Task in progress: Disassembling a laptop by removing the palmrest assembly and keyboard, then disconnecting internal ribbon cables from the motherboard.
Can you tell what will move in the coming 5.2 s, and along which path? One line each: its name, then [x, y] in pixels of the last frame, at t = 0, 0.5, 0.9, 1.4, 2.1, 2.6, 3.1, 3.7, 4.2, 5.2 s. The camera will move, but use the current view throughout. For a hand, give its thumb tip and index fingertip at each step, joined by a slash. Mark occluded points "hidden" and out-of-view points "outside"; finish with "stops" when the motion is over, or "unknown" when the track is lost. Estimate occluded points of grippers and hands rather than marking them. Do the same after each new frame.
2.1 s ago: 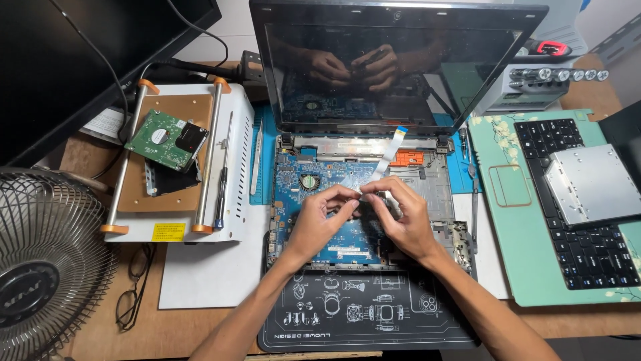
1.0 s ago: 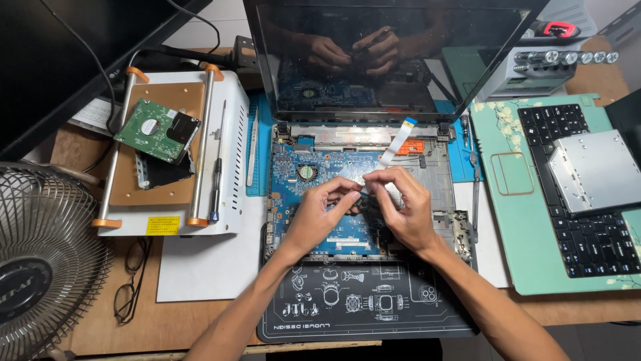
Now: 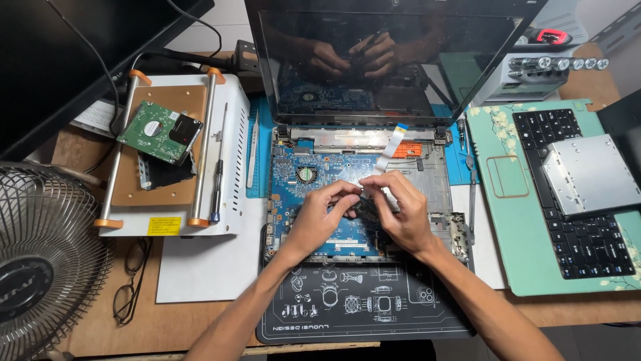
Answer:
white ribbon cable with blue ends: [384, 161] [394, 162] [394, 164] [382, 164] [363, 180] [349, 179] [346, 181] [345, 183] [357, 187] [537, 153]
small USB circuit board: [362, 197] [359, 193] [358, 195] [350, 194] [352, 196] [346, 191] [359, 187] [355, 189] [355, 200] [524, 159]
left hand: [355, 197]/[364, 193] [356, 198]/[360, 192] [357, 201]/[362, 193] [352, 194]/[357, 187] [350, 189]/[355, 185] [343, 180]/[346, 176] [354, 194]/[350, 183] [355, 193]/[353, 182] [361, 195]/[357, 188] [507, 178]/[508, 158]
right hand: [371, 187]/[362, 183] [370, 186]/[367, 173] [372, 187]/[369, 175] [381, 192]/[370, 189] [377, 206]/[363, 201] [370, 201]/[357, 193] [362, 195]/[363, 176] [359, 193]/[353, 179] [364, 195]/[358, 185] [531, 169]/[538, 164]

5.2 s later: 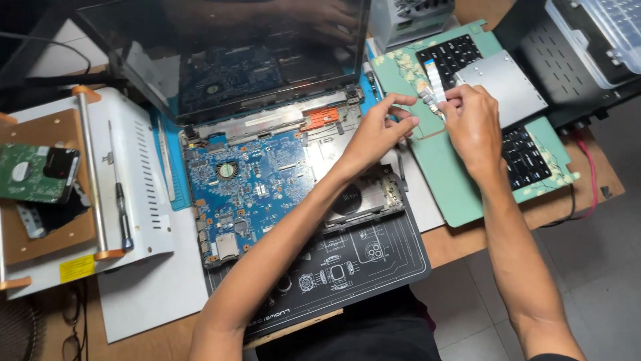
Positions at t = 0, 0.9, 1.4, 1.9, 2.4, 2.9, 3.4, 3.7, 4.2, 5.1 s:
white ribbon cable with blue ends: [438, 88] [421, 105] stops
small USB circuit board: [428, 97] [412, 108] stops
black-handled screwdriver: [120, 199] [120, 199] [115, 199] [125, 200] [162, 142] [145, 127] [130, 126] [130, 123] [135, 129] [134, 124]
left hand: [416, 121]/[415, 101] [112, 230]/[110, 217] [118, 265]/[102, 224] [114, 265]/[106, 225] [151, 255]/[146, 229] [186, 230]/[194, 219] [186, 230]/[193, 221] [186, 232]/[194, 221] [194, 222]/[198, 212] [206, 219]/[193, 191]
right hand: [441, 105]/[447, 98] [187, 220]/[153, 223] [144, 228]/[127, 233] [155, 226]/[139, 236] [160, 146]/[138, 123] [148, 120]/[127, 100] [119, 127]/[107, 102] [111, 121]/[118, 105] [111, 134]/[117, 117] [117, 120]/[117, 110]

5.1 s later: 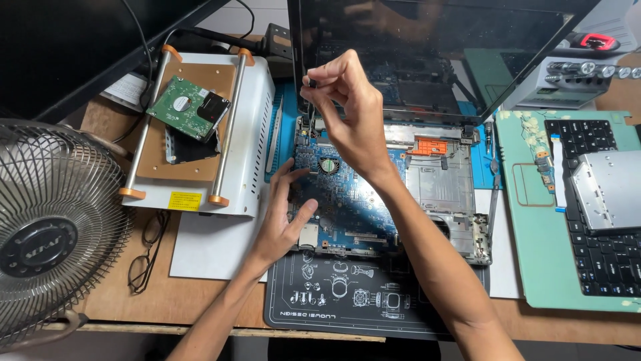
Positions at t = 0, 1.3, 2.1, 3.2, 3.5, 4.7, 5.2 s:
left hand: [314, 201]/[307, 171] [306, 151]/[305, 140] stops
right hand: [304, 90]/[314, 83] [296, 99]/[310, 82] [296, 99]/[306, 77] stops

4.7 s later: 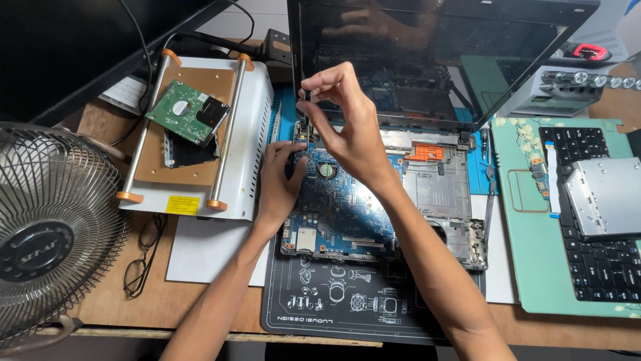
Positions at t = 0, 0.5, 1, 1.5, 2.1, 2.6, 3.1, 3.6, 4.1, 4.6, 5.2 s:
black-handled screwdriver: [307, 103] [307, 104] [309, 104] [315, 101] [310, 105] [306, 109] [303, 110] [302, 112] [300, 111] [300, 112] [296, 114]
right hand: [302, 104]/[307, 86] [298, 107]/[307, 82] [312, 99]/[314, 77] [319, 89]/[330, 66] [306, 98]/[316, 72] [300, 104]/[306, 78] [297, 108]/[302, 79] [296, 110]/[300, 80] [295, 111]/[298, 83] [292, 114]/[297, 86] [288, 118]/[293, 90]

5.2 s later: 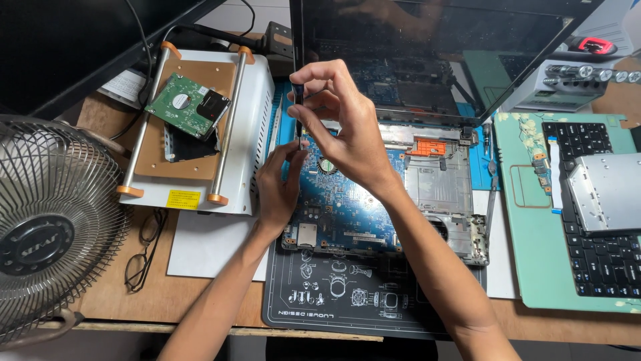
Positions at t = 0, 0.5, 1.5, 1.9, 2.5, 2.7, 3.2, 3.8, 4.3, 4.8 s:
black-handled screwdriver: [298, 107] [296, 110] [293, 114] [293, 113] [299, 112] [304, 106] [303, 107] [305, 113] [357, 168] [448, 159]
left hand: [303, 155]/[305, 145] [303, 155]/[302, 145] [300, 152]/[305, 144] [302, 154]/[305, 156] [295, 156]/[299, 143] [296, 158]/[300, 146] [296, 159]/[301, 155] [291, 157]/[297, 156] [337, 171]/[328, 159] [320, 152]/[320, 137]
right hand: [290, 111]/[296, 83] [290, 115]/[293, 87] [287, 116]/[288, 92] [287, 117]/[288, 90] [294, 106]/[305, 77] [300, 100]/[315, 72] [297, 101]/[314, 74] [300, 108]/[311, 81] [375, 173]/[363, 166] [457, 173]/[458, 162]

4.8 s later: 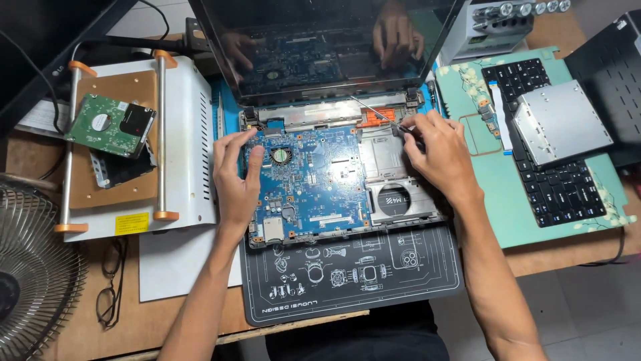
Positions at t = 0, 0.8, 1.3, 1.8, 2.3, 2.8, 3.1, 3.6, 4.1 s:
black-handled screwdriver: [396, 124] [391, 129] [392, 129] [393, 130] [402, 137] stops
flat metal pry tool: [443, 163] [443, 163] [443, 163] [443, 163] [443, 163] [443, 163] [439, 157] [433, 145] [424, 129]
left hand: [258, 145]/[256, 129] [254, 147]/[256, 135] [253, 147]/[257, 136] [241, 149]/[249, 134] [246, 149]/[252, 136] stops
right hand: [405, 137]/[404, 125] [399, 143]/[400, 132] [397, 142]/[400, 130] [396, 139]/[399, 129] [448, 119]/[448, 117] [452, 144]/[449, 142] [449, 151]/[455, 141] [453, 135]/[461, 123] [435, 89]/[430, 87]

